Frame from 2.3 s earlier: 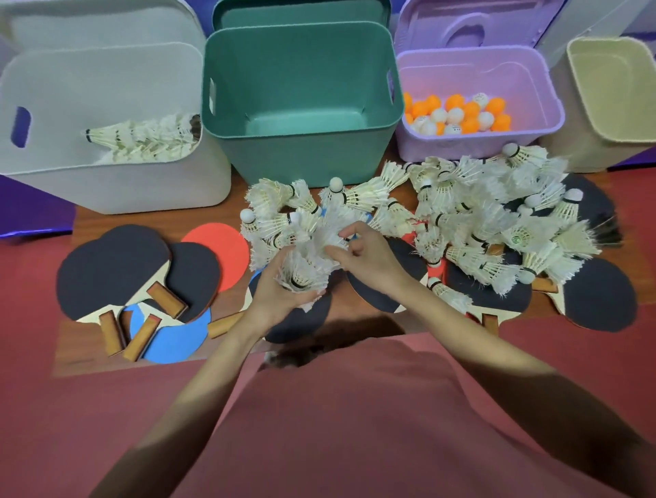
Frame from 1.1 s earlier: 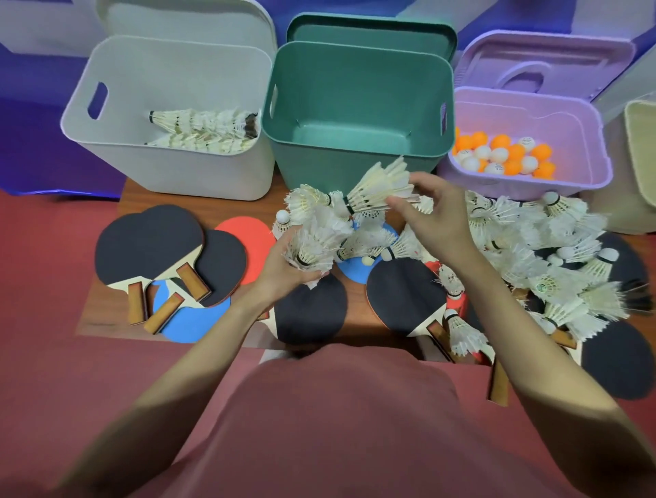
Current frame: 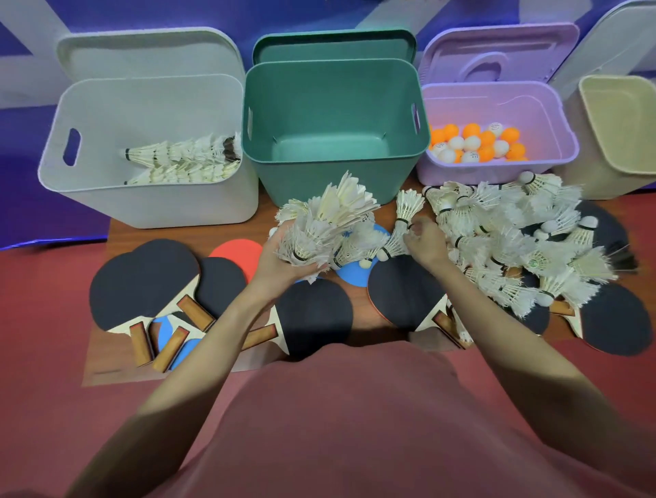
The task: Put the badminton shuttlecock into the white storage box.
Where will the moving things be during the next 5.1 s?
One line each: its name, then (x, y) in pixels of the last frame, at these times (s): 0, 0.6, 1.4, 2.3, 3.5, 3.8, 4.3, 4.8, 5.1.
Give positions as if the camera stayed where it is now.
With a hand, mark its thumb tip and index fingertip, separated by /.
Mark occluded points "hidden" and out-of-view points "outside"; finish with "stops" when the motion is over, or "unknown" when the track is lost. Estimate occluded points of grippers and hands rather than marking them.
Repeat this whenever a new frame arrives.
stack of white shuttlecocks: (324, 222) (315, 224) (324, 196) (307, 202) (175, 125) (176, 123) (178, 128) stops
white feather shuttlecock: (407, 208) (407, 208) (407, 208) (400, 159) hidden hidden hidden hidden hidden
left hand: (327, 267)/(313, 225) (308, 268)/(298, 227) (312, 248)/(300, 205) (291, 252)/(283, 209) (138, 146)/(140, 114) (144, 140)/(144, 110) (147, 150)/(143, 114) (153, 125)/(143, 92) (231, 207)/(239, 189)
right hand: (409, 238)/(414, 228) (417, 181)/(422, 163) (426, 159)/(413, 163) (421, 165)/(423, 159) (217, 123)/(212, 103) (222, 122)/(220, 97) (225, 131)/(219, 112) (252, 121)/(247, 96) (291, 217)/(306, 212)

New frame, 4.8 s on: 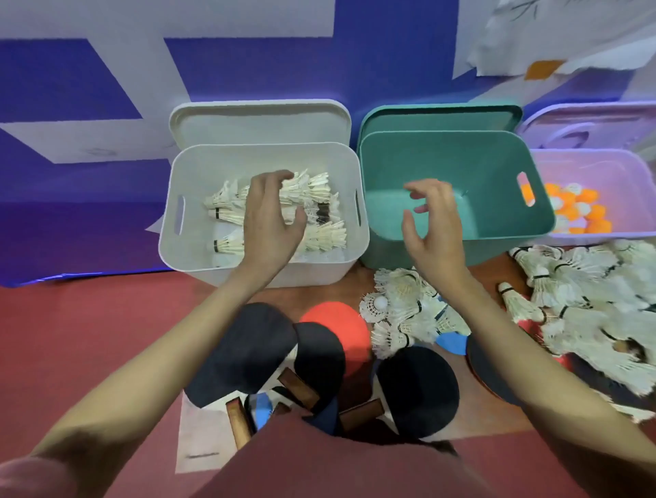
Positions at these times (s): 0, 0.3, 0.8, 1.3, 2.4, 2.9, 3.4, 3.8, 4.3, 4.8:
stack of white shuttlecocks: hidden hidden (448, 280) (463, 342) (448, 339) (413, 326) (409, 329) (436, 335) (418, 325) (423, 323)
white feather shuttlecock: hidden hidden hidden hidden hidden (457, 322) (492, 305) hidden hidden hidden
white feather shuttlecock: hidden hidden hidden hidden hidden hidden (513, 349) (492, 331) (475, 317) (487, 282)
left hand: (298, 209)/(291, 176) (373, 294)/(375, 272) (413, 331)/(402, 302) (463, 367)/(457, 335) (441, 363)/(431, 330) (409, 360)/(401, 324) (405, 364)/(394, 327) (421, 366)/(418, 324) (422, 369)/(403, 326) (418, 360)/(406, 322)
right hand: (411, 213)/(407, 188) (414, 294)/(425, 288) (459, 288)/(460, 287) (508, 323)/(503, 333) (480, 344)/(472, 343) (466, 327)/(469, 309) (508, 312)/(510, 314) (473, 332)/(469, 327) (483, 318)/(482, 320) (508, 296)/(499, 293)

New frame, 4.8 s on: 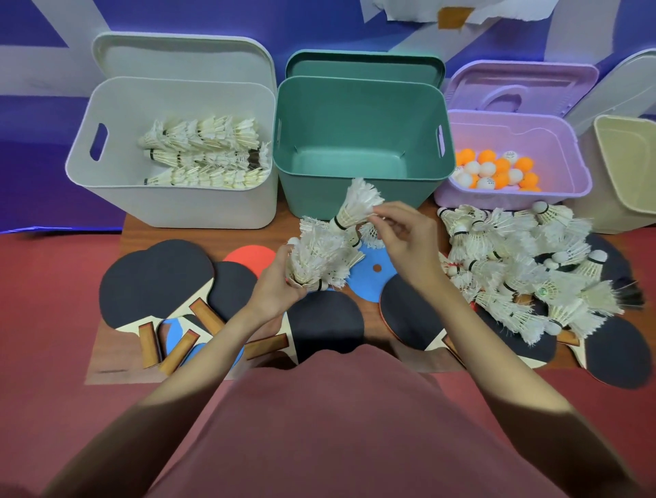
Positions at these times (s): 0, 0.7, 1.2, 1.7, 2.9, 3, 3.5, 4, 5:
stack of white shuttlecocks: (317, 254) (305, 233) (299, 235) (306, 236) (290, 231) (289, 232) (303, 227) (264, 225) (235, 223)
white feather shuttlecock: (356, 204) (316, 208) hidden hidden hidden hidden hidden hidden hidden
white feather shuttlecock: hidden hidden (349, 255) (376, 232) hidden hidden hidden hidden hidden
white feather shuttlecock: hidden hidden (333, 274) (333, 274) (335, 269) (349, 261) (328, 197) hidden hidden
left hand: (308, 287)/(302, 253) (301, 275)/(295, 240) (297, 276)/(286, 240) (295, 276)/(291, 243) (280, 282)/(274, 250) (278, 279)/(270, 249) (284, 277)/(281, 244) (265, 283)/(251, 252) (229, 284)/(216, 251)
right hand: (373, 217)/(367, 215) (336, 217)/(335, 200) (363, 257)/(359, 247) (395, 228)/(393, 225) (354, 276)/(348, 276) (366, 265)/(358, 261) (349, 210)/(337, 210) (324, 244)/(312, 241) (286, 176)/(285, 177)

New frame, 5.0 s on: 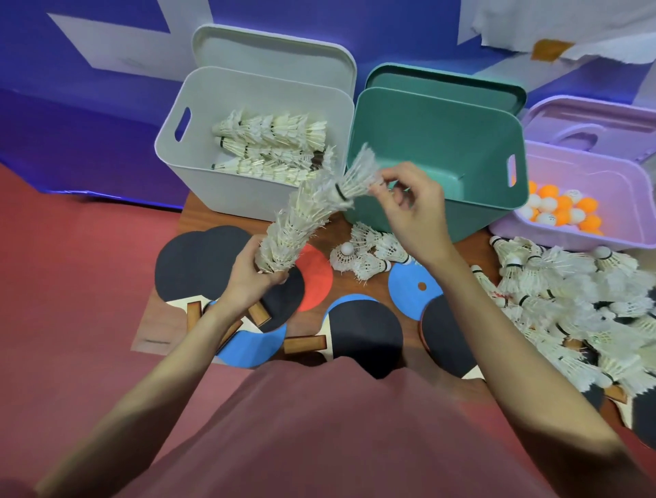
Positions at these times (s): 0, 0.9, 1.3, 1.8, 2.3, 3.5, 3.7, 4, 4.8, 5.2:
stack of white shuttlecocks: (301, 221) (312, 211) (300, 212) (292, 207) (305, 182) (279, 141) (277, 150) stops
white feather shuttlecock: (345, 256) (345, 256) (337, 258) (375, 220) (361, 132) hidden hidden hidden hidden hidden
white feather shuttlecock: (370, 266) (370, 266) (370, 266) (370, 266) (370, 266) (370, 266) (370, 266) (370, 266) (366, 270) (388, 276)
left hand: (286, 279)/(279, 245) (298, 281)/(290, 237) (285, 283)/(277, 240) (277, 279)/(269, 236) (272, 262)/(266, 222) (220, 134)/(241, 125) (225, 140)/(250, 128) (222, 151)/(243, 132) (322, 207)/(331, 198) (336, 262)/(344, 254)
right hand: (373, 185)/(371, 186) (386, 202)/(382, 197) (348, 256)/(338, 250) (369, 225)/(378, 199) (363, 150)/(358, 164) (323, 148)/(321, 132) (326, 154)/(321, 141) (329, 153)/(319, 140) (369, 267)/(382, 254) (407, 273)/(407, 269)

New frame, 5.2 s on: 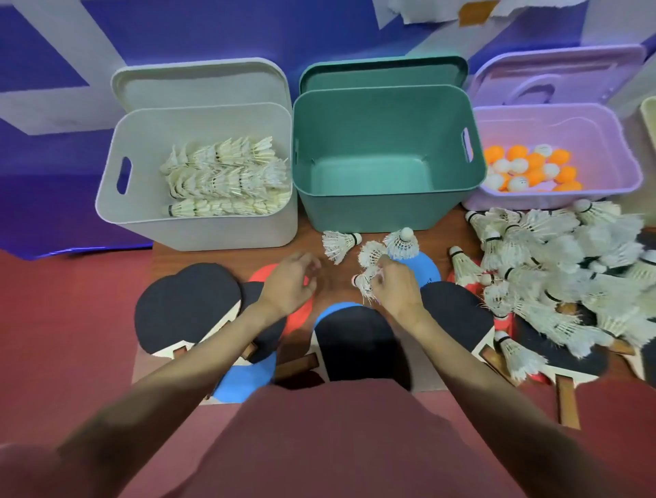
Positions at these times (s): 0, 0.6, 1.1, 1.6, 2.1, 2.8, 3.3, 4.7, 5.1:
stack of white shuttlecocks: hidden (400, 282) (385, 282) (379, 278) (359, 285) (327, 278) (316, 258) (337, 251) (380, 253)
white feather shuttlecock: (367, 281) (406, 308) (422, 271) hidden hidden hidden hidden hidden hidden
white feather shuttlecock: (402, 242) (402, 242) (402, 242) (402, 242) (405, 250) (373, 235) hidden hidden hidden
left hand: (309, 281)/(316, 270) (383, 307)/(397, 279) (381, 307)/(383, 282) (388, 304)/(380, 273) (366, 309)/(359, 277) (336, 305)/(328, 272) (324, 286)/(319, 255) (345, 287)/(335, 251) (385, 289)/(373, 254)
right hand: (384, 274)/(384, 270) (432, 299)/(422, 291) (441, 265)/(447, 261) (410, 249)/(410, 248) (429, 258)/(415, 239) (373, 249)/(376, 250) (334, 273)/(319, 264) (348, 260)/(348, 263) (441, 248)/(437, 242)

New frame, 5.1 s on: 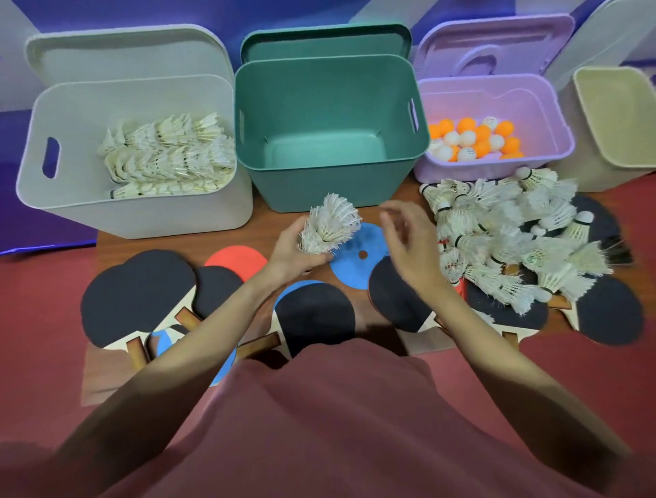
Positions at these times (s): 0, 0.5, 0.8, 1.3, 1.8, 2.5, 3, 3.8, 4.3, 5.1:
stack of white shuttlecocks: (329, 225) (335, 232) (328, 239) (352, 240) (369, 237) (371, 252) (387, 249) (389, 273) (382, 259) (394, 242)
white feather shuttlecock: (419, 234) (419, 231) (382, 202) (359, 219) hidden hidden hidden hidden hidden hidden
white feather shuttlecock: hidden hidden hidden hidden (448, 264) (447, 210) hidden hidden hidden hidden
white feather shuttlecock: (469, 318) (469, 318) (469, 318) (469, 318) (469, 318) (469, 318) (468, 313) (467, 304) (419, 239) hidden
left hand: (335, 259)/(324, 226) (337, 264)/(329, 235) (334, 272)/(320, 247) (364, 279)/(360, 255) (378, 274)/(372, 247) (371, 289)/(374, 255) (385, 291)/(388, 256) (377, 310)/(386, 285) (369, 299)/(374, 274) (384, 290)/(385, 256)
right hand: (384, 215)/(382, 209) (407, 240)/(407, 235) (403, 216)/(409, 210) (398, 256)/(365, 232) (456, 282)/(445, 262) (463, 222)/(456, 218) (439, 244)/(436, 228) (471, 316)/(483, 314) (435, 261)/(428, 249) (534, 275)/(523, 270)

